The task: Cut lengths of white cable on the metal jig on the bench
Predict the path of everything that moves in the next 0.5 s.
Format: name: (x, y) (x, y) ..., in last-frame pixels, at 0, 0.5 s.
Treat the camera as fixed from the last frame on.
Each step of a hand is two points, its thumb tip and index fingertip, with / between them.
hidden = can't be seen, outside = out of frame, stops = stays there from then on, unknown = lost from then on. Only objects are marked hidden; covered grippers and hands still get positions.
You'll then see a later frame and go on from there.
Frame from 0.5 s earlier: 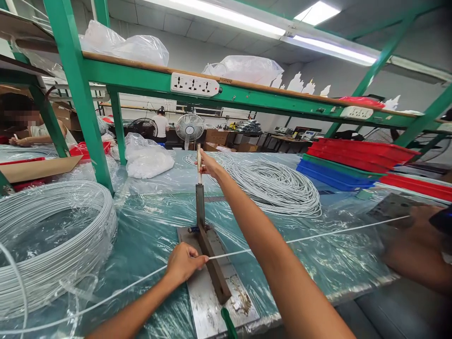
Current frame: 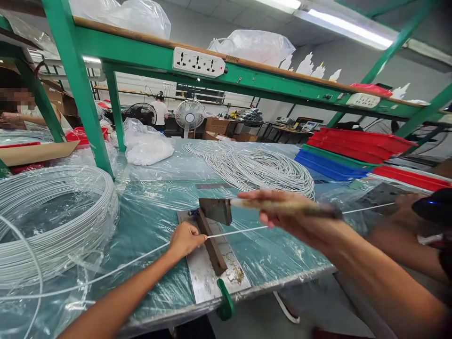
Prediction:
cutter lever with blade and handle: (251, 205) (252, 257)
right hand: (256, 186)/(246, 193) (256, 280)/(241, 263)

